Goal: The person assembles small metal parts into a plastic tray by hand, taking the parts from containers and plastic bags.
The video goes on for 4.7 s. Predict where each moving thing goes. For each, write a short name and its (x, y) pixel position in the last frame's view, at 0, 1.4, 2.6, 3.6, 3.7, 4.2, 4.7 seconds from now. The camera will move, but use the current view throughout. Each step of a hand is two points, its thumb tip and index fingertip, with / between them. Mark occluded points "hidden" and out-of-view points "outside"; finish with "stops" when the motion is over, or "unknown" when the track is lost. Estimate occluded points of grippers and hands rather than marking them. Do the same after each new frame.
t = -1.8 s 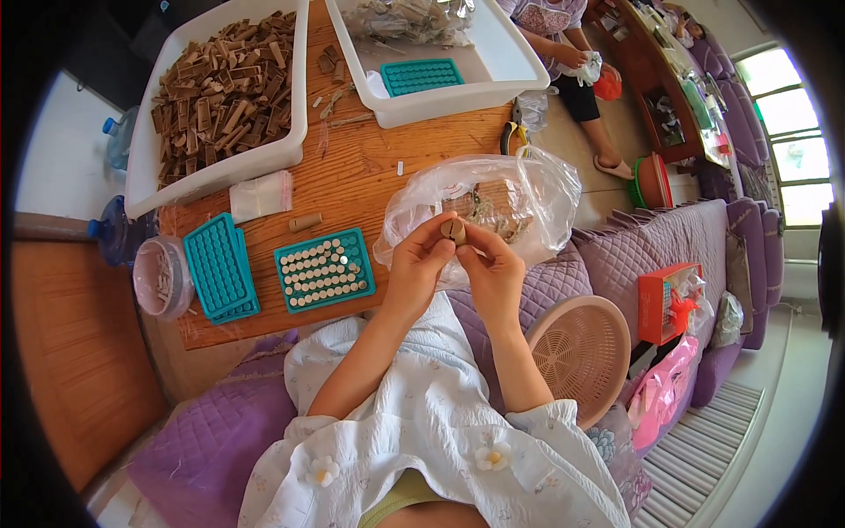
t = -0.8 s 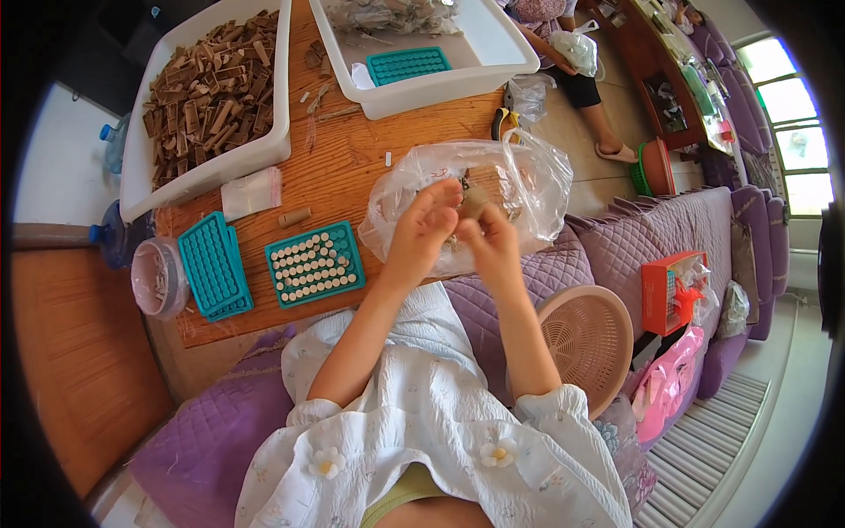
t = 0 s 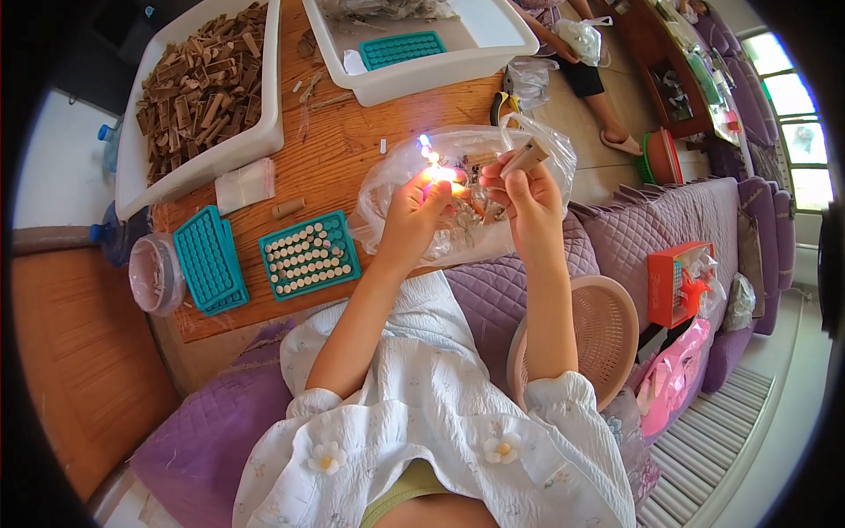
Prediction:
brown cylindrical casing: (524, 160) hidden hidden hidden hidden (584, 329) (457, 376)
flashing LED module: (433, 161) (418, 180) (616, 285) hidden hidden hidden hidden
left hand: (450, 179)/(461, 176) (456, 188)/(446, 166) (445, 302)/(454, 253) (250, 246)/(251, 223) (259, 239)/(261, 217) (351, 325)/(356, 300) (448, 379)/(464, 342)
right hand: (513, 169)/(500, 162) (437, 207)/(441, 180) (607, 313)/(607, 299) (662, 316)/(668, 305) (594, 357)/(604, 344) (589, 337)/(578, 323) (465, 365)/(463, 349)

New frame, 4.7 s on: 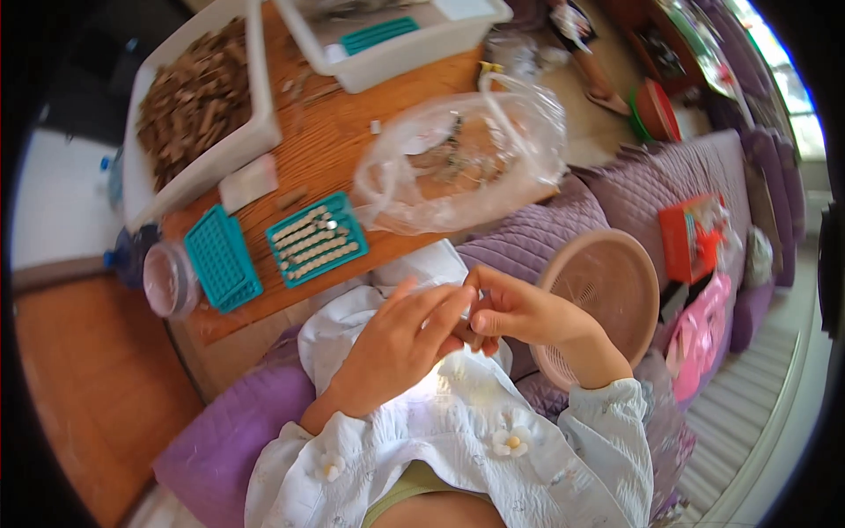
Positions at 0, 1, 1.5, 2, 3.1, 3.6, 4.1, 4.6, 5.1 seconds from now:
brown cylindrical casing: (467, 333) (288, 306) (310, 421) (287, 314) (307, 290) (309, 289) (294, 255) (324, 261) (387, 272)
round pink tub of white tabs: (170, 280) (170, 280) (152, 300) (328, 136) (319, 134) stops
left hand: (460, 338)/(468, 294) (284, 315)/(292, 289) (311, 432)/(317, 414) (269, 319)/(300, 290) (294, 291)/(315, 266) (297, 287)/(315, 263) (264, 255)/(293, 227) (305, 249)/(336, 237) (383, 247)/(401, 239)
right hand: (473, 317)/(471, 305) (229, 221)/(226, 214) (195, 318)/(187, 311) (370, 164)/(369, 157) (319, 112)/(317, 112) (316, 115)/(313, 117) (321, 123)/(304, 120) (360, 255)/(333, 232) (412, 263)/(400, 244)

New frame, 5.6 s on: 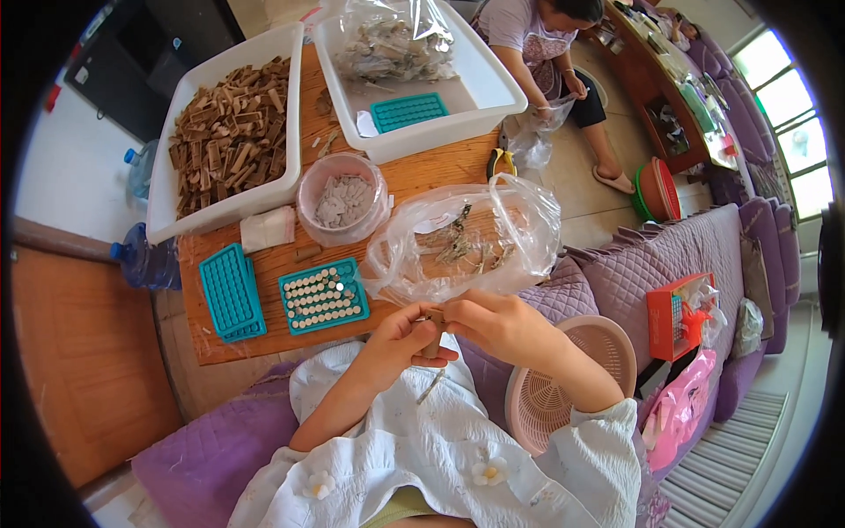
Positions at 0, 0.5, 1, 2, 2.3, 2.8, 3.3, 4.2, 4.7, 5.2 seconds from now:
small wired circuit board: hidden hidden hidden hidden (469, 208) (493, 205) (484, 223) (474, 224) (482, 232) (514, 230)
left hand: (433, 321)/(446, 317) (443, 308)/(452, 305) (340, 219)/(350, 204) (207, 142)/(204, 132) (407, 273)/(420, 250) (453, 233)/(443, 206) (463, 238)/(461, 223) (442, 221)/(443, 219) (427, 212)/(430, 215) (438, 229)/(431, 223)
right hand: (463, 333)/(460, 318) (460, 317)/(459, 304) (646, 335)/(651, 327) (502, 216)/(495, 206) (464, 217)/(477, 217) (491, 208)/(482, 204) (498, 216)/(488, 212) (470, 229)/(471, 218) (475, 236)/(481, 226) (508, 230)/(504, 216)

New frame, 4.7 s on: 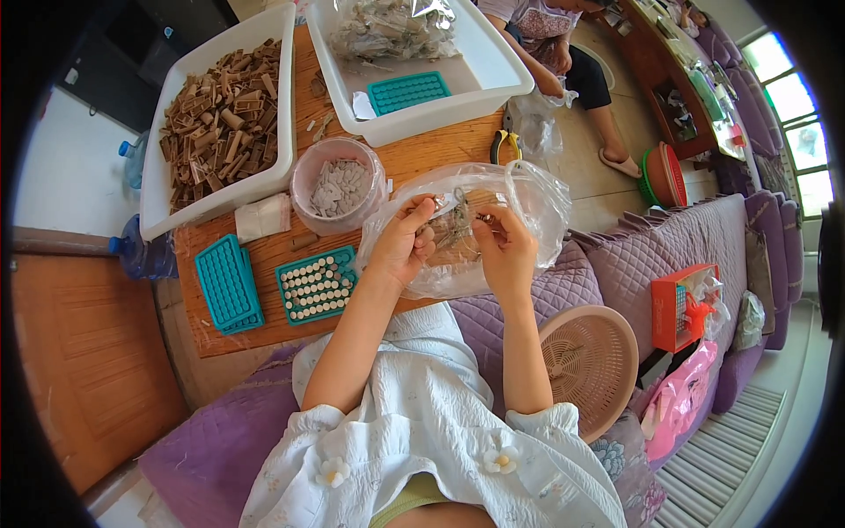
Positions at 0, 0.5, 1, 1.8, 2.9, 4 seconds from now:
brown half-shell casing: hidden (413, 218) (448, 247) (419, 273) (307, 338) (317, 339)
small wired circuit board: (485, 219) (519, 219) (519, 253) (424, 277) (306, 337) (316, 336)
left hand: (426, 199)/(430, 201) (438, 215)/(431, 208) (443, 248)/(455, 231) (413, 276)/(418, 243) (293, 336)/(300, 317) (310, 335)/(317, 317)
right hand: (477, 224)/(483, 213) (511, 219)/(507, 204) (520, 263)/(520, 229) (441, 297)/(435, 277) (365, 270)/(363, 255) (357, 289)/(344, 278)

